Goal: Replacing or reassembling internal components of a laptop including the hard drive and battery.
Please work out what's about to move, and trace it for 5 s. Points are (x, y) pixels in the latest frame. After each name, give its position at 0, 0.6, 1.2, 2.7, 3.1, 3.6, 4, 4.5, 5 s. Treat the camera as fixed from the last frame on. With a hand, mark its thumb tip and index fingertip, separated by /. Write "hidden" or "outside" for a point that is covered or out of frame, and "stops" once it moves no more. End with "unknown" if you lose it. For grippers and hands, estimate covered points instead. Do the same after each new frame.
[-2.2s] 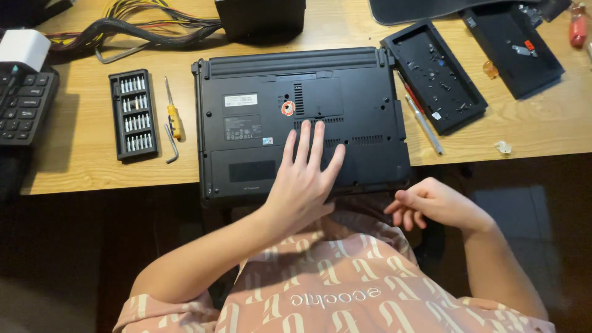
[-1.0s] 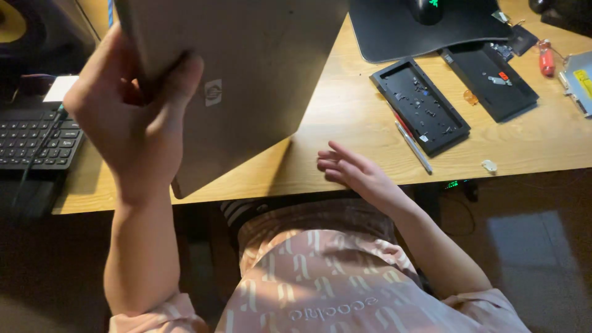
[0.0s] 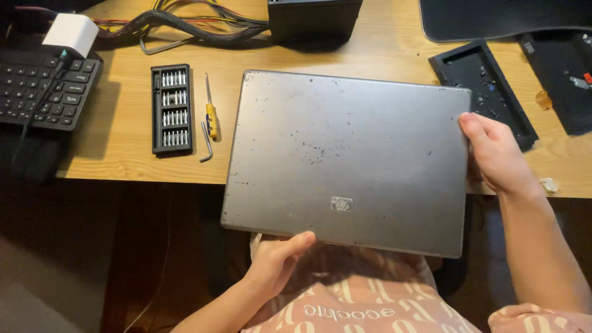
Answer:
silver HP laptop: (350, 162) (330, 146) (325, 136) (322, 144) (322, 144) (322, 144) (322, 144) (322, 144) (333, 135)
left hand: (303, 238)/(304, 225) (301, 224)/(300, 222) (311, 217)/(324, 221) (219, 260)/(199, 238) (222, 244)/(200, 222) (225, 242)/(204, 220) (221, 243)/(201, 220) (179, 226)/(188, 219) (214, 186)/(221, 181)
right hand: (466, 118)/(448, 126) (431, 54)/(436, 54) (424, 45)/(426, 40) (429, 231)/(459, 219) (431, 233)/(454, 225) (434, 254)/(457, 233) (425, 248)/(454, 235) (455, 226)/(466, 218) (428, 202)/(417, 200)

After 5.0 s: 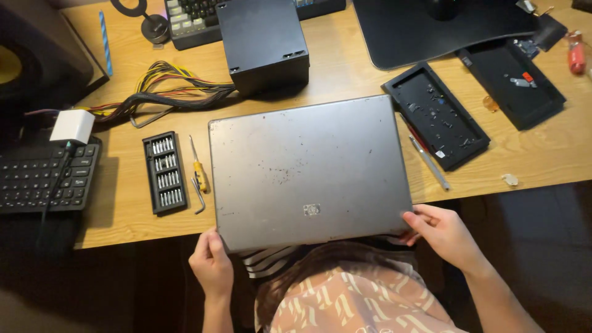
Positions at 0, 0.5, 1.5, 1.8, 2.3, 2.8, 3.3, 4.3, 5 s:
silver HP laptop: (309, 173) (307, 174) (294, 177) (282, 182) stops
white charger with cable: (72, 127) (72, 127) (72, 127) (72, 133) outside outside hidden hidden hidden
left hand: (211, 236)/(218, 230) (220, 230)/(216, 223) (136, 179)/(126, 183) (80, 143)/(39, 138) outside outside outside (32, 274)/outside (24, 260)/outside
right hand: (406, 217)/(398, 217) (411, 201)/(414, 196) (389, 178)/(396, 166) (391, 167)/(396, 158) (424, 160)/(419, 160) (245, 294)/(241, 298) (237, 301)/(234, 299) (349, 245)/(341, 243) (333, 227)/(323, 224)

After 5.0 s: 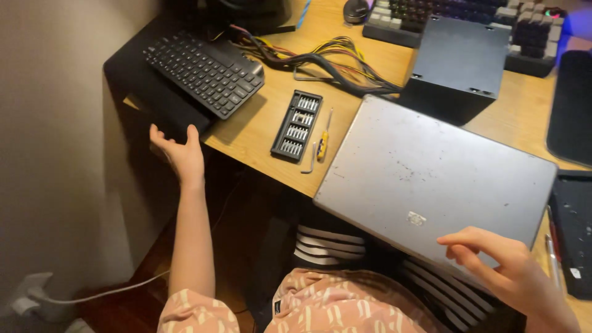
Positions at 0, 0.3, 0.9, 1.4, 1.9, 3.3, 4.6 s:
silver HP laptop: (435, 190) (435, 190) (435, 190) (435, 190) (435, 190) (435, 190) (449, 198)
small black keyboard: (204, 72) (194, 68) (408, 152) (514, 172) (559, 214) outside hidden
left hand: (191, 126)/(153, 125) (242, 115)/(223, 85) (348, 251)/(364, 248) (414, 200)/(406, 163) (435, 164)/(442, 131) (376, 187)/(376, 167) (365, 170)/(358, 155)
right hand: (456, 252)/(444, 243) (398, 227)/(389, 216) (483, 200)/(422, 158) (545, 193)/(546, 174) outside unknown

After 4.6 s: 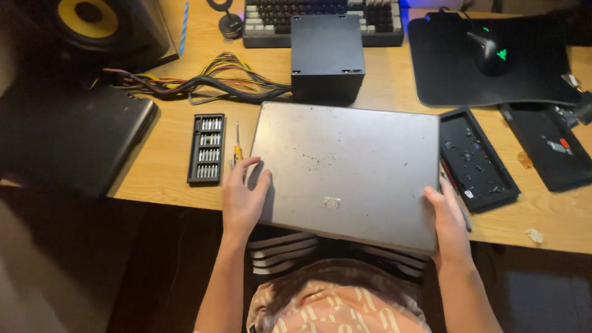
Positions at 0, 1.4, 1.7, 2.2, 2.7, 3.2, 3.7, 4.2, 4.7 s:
silver HP laptop: (344, 174) (340, 162) (347, 158) (345, 150) (302, 146) (191, 138) (114, 153) (131, 140) (138, 143)
black laptop: (74, 134) (93, 140) (83, 153) (80, 166) (25, 255) outside outside outside outside
left hand: (267, 172)/(257, 160) (96, 181)/(100, 183) (85, 207)/(87, 204) (75, 208)/(96, 197) (21, 318)/(39, 288) outside outside outside outside
right hand: (432, 189)/(426, 170) (387, 216)/(410, 207) (404, 199)/(406, 189) (408, 204)/(416, 199) (362, 198)/(382, 177) (259, 143)/(244, 130) (175, 153)/(171, 149) (166, 136)/(164, 133) (160, 133)/(189, 114)

